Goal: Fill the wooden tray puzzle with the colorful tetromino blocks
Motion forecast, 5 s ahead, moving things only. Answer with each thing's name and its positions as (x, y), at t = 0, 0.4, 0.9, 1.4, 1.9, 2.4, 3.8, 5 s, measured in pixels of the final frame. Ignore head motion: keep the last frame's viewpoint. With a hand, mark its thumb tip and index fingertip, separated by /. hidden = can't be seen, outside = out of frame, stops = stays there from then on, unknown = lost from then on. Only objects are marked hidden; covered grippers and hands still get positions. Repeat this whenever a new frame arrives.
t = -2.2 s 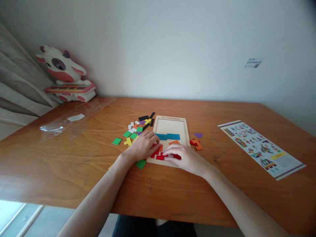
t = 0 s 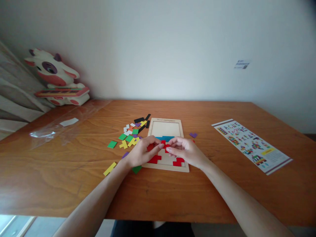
red Z-shaped block: (166, 146) (174, 145) (175, 151) (172, 150) (172, 151) (172, 151) (189, 127) (167, 158)
left hand: (163, 145)/(162, 148) (165, 150)/(165, 144) (168, 151)/(167, 146) (167, 149)/(166, 145) (168, 150)/(166, 143) (169, 151)/(166, 144) (165, 142)/(165, 138) (161, 137)/(162, 137)
right hand: (167, 149)/(167, 146) (176, 146)/(174, 144) (171, 150)/(174, 150) (171, 153)/(170, 151) (176, 165)/(178, 156) (176, 164)/(179, 161) (187, 128)/(183, 132) (168, 157)/(169, 159)

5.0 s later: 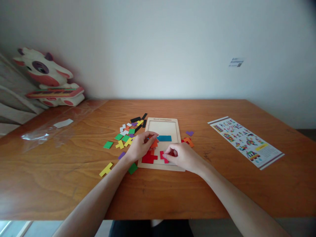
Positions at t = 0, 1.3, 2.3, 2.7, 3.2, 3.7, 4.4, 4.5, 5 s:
orange U-shaped block: (189, 142) (188, 139) (162, 149) stops
orange U-shaped block: (154, 144) (149, 134) (153, 147) hidden hidden hidden hidden hidden hidden
left hand: (157, 136)/(158, 137) (152, 130)/(150, 129) (158, 149)/(157, 147) (161, 162)/(158, 152) (160, 158)/(159, 152) (155, 149)/(154, 149) (159, 150)/(158, 149) (159, 150)/(159, 148) (158, 152)/(161, 151)
right hand: (164, 156)/(166, 158) (188, 143)/(191, 141) (169, 149)/(169, 145) (171, 150)/(172, 152) (165, 165)/(164, 153) (165, 163)/(164, 159) (164, 165)/(164, 158) (163, 165)/(165, 158) (166, 154)/(166, 150)

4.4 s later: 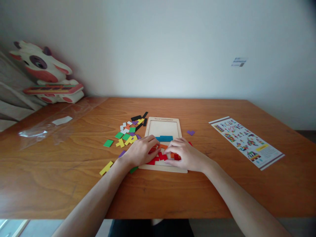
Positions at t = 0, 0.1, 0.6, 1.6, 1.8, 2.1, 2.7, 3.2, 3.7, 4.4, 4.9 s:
red Z-shaped block: (162, 156) (163, 157) (168, 162) stops
orange U-shaped block: (163, 147) (163, 147) (165, 149) (168, 154) stops
orange U-shaped block: hidden hidden hidden hidden hidden hidden (159, 151) (152, 147) (152, 149) (154, 146) (139, 128)
left hand: (160, 149)/(160, 148) (160, 149)/(160, 147) (159, 151)/(162, 150) (162, 162)/(164, 155) (163, 163)/(165, 155) (162, 162)/(167, 156) (159, 156)/(164, 152) (153, 150)/(156, 149) (156, 153)/(157, 153) (156, 150)/(157, 148) (146, 129)/(142, 126)
right hand: (165, 164)/(165, 157) (165, 164)/(166, 157) (167, 153)/(168, 149) (175, 156)/(174, 153) (174, 159)/(173, 153) (174, 157)/(173, 153) (176, 154)/(174, 153) (166, 161)/(164, 152) (167, 156)/(164, 153) (169, 152)/(168, 148) (189, 132)/(190, 130)

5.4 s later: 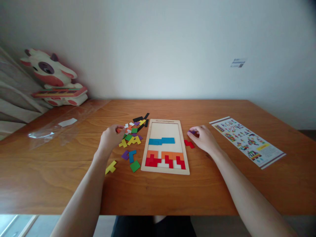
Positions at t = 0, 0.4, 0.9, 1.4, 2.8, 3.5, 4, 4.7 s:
orange U-shaped block: (119, 130) hidden hidden hidden (121, 136) stops
yellow T-shaped block: (136, 140) (136, 140) (139, 139) (137, 138) (164, 165) (164, 165) (163, 160) (163, 160)
left hand: (124, 129)/(123, 129) (132, 131)/(128, 132) (142, 141)/(137, 137) (140, 138)/(139, 137) (164, 169)/(166, 162) (164, 168)/(164, 167) (168, 178)/(172, 158) (169, 171)/(175, 161)

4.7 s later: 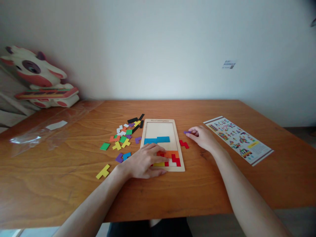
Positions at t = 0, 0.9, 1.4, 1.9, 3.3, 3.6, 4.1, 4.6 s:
small purple L-shaped block: (188, 132) (171, 156) (172, 159) stops
left hand: (165, 173)/(170, 163) (166, 168)/(170, 152) (166, 168)/(171, 153) (166, 169)/(167, 150) (123, 131)/(121, 130) (133, 139)/(133, 133) (132, 138)/(133, 133) (139, 143)/(142, 139)
right hand: (187, 134)/(188, 133) (171, 154)/(171, 153) (170, 157)/(175, 160) (172, 146)/(171, 149) (176, 134)/(175, 136) stops

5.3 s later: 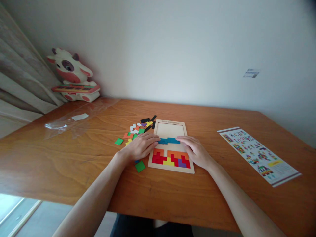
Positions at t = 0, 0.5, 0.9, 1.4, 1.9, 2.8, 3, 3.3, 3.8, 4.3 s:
blue L-shaped block: (138, 156) (138, 156) (138, 156) (138, 156) (138, 156) (138, 156) (138, 153) (142, 149) (145, 151) (158, 145)
green square block: (140, 167) (140, 167) (140, 167) (140, 167) (140, 167) (140, 167) (143, 169) (144, 173) stops
left hand: (156, 143)/(161, 141) (142, 143)/(141, 139) (148, 143)/(151, 139) (149, 142)/(153, 139) (154, 143)/(160, 139) (141, 159)/(140, 148) (139, 159)/(138, 147) (140, 153)/(139, 145) (142, 155)/(142, 147) (158, 143)/(156, 144)
right hand: (185, 144)/(176, 139) (186, 141)/(180, 136) (186, 140)/(181, 136) (187, 139)/(184, 136) (184, 143)/(177, 139) (185, 143)/(178, 137) (183, 143)/(178, 137) (184, 143)/(179, 136) (184, 143)/(179, 136) (184, 143)/(177, 137)

